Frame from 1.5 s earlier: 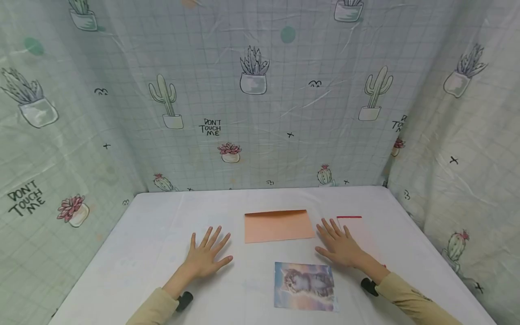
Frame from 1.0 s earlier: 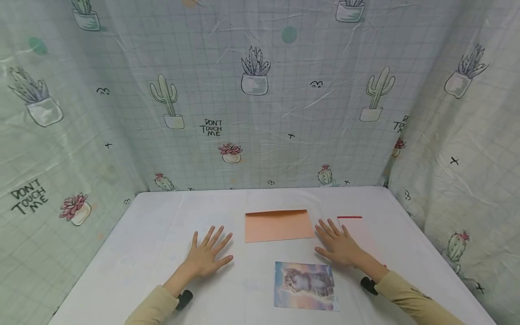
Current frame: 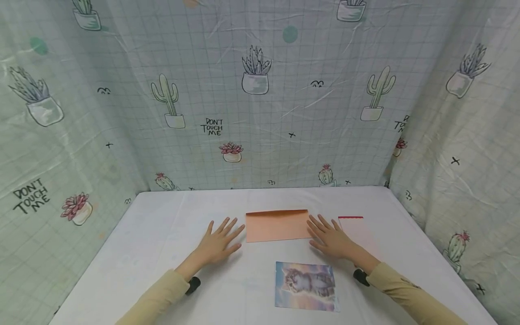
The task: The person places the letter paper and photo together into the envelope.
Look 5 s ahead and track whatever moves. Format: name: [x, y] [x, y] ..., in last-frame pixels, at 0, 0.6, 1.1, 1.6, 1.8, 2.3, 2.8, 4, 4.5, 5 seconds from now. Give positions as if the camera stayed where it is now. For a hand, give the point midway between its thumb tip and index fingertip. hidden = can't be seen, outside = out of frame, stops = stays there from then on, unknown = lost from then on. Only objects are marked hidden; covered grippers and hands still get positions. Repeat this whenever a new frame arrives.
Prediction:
left hand: [240, 236] [245, 230] [248, 228] stops
right hand: [307, 232] [303, 226] [298, 221] [297, 224] unknown

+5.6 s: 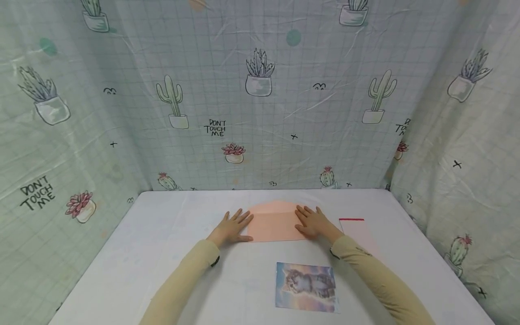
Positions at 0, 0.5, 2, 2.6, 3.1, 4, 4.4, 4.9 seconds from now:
kitten photo: [306, 287] [306, 287] [306, 287] [305, 288] [303, 288] [298, 260] [295, 246] [297, 223]
right hand: [294, 219] [296, 226] [324, 274] [324, 274] [323, 272] [318, 241] [317, 230] [320, 216]

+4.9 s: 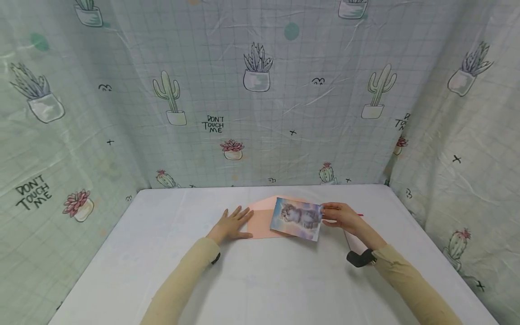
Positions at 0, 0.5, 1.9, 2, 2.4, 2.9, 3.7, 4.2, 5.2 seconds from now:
peach envelope: [265, 222] [265, 222] [265, 222] [265, 222] [265, 222] [281, 227] hidden hidden hidden
kitten photo: [297, 218] [299, 207] [300, 192] [300, 192] [301, 193] [295, 194] [285, 201] [278, 202] [277, 206]
right hand: [320, 210] [321, 199] [318, 176] [318, 176] [317, 176] [305, 175] [299, 186] [293, 191] [294, 196]

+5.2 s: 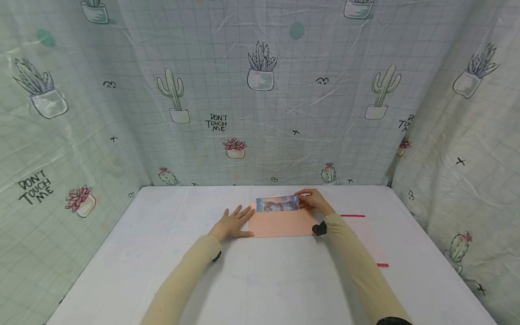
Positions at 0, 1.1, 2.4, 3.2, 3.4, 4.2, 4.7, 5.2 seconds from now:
kitten photo: [278, 205] [277, 206] [268, 209] [268, 210] [268, 211] [276, 210] stops
right hand: [295, 196] [290, 200] [272, 211] [274, 217] [274, 218] [275, 217] [284, 219] [298, 223]

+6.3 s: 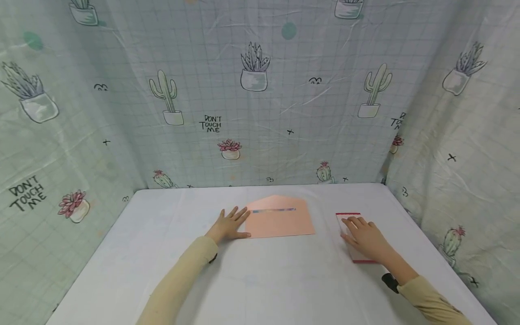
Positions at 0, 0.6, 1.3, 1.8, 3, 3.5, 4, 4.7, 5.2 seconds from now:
red-edged letter paper: [356, 246] [356, 246] [358, 239] [355, 241] [338, 222] [330, 218] [320, 210] [308, 201] [311, 195]
right hand: [342, 229] [353, 224] [349, 221] [351, 223] [360, 204] [353, 200] [346, 195] [334, 192] [334, 185]

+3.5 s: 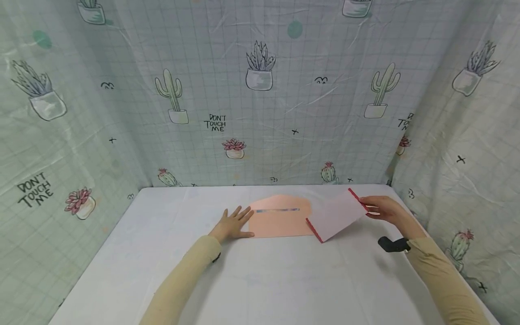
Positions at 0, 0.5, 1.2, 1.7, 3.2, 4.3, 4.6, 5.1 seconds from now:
red-edged letter paper: [337, 215] [328, 207] [315, 198] [316, 192] [310, 195] [289, 199] [285, 199] [279, 203]
right hand: [358, 199] [352, 195] [339, 192] [339, 185] [332, 188] [308, 194] [305, 196] [301, 201]

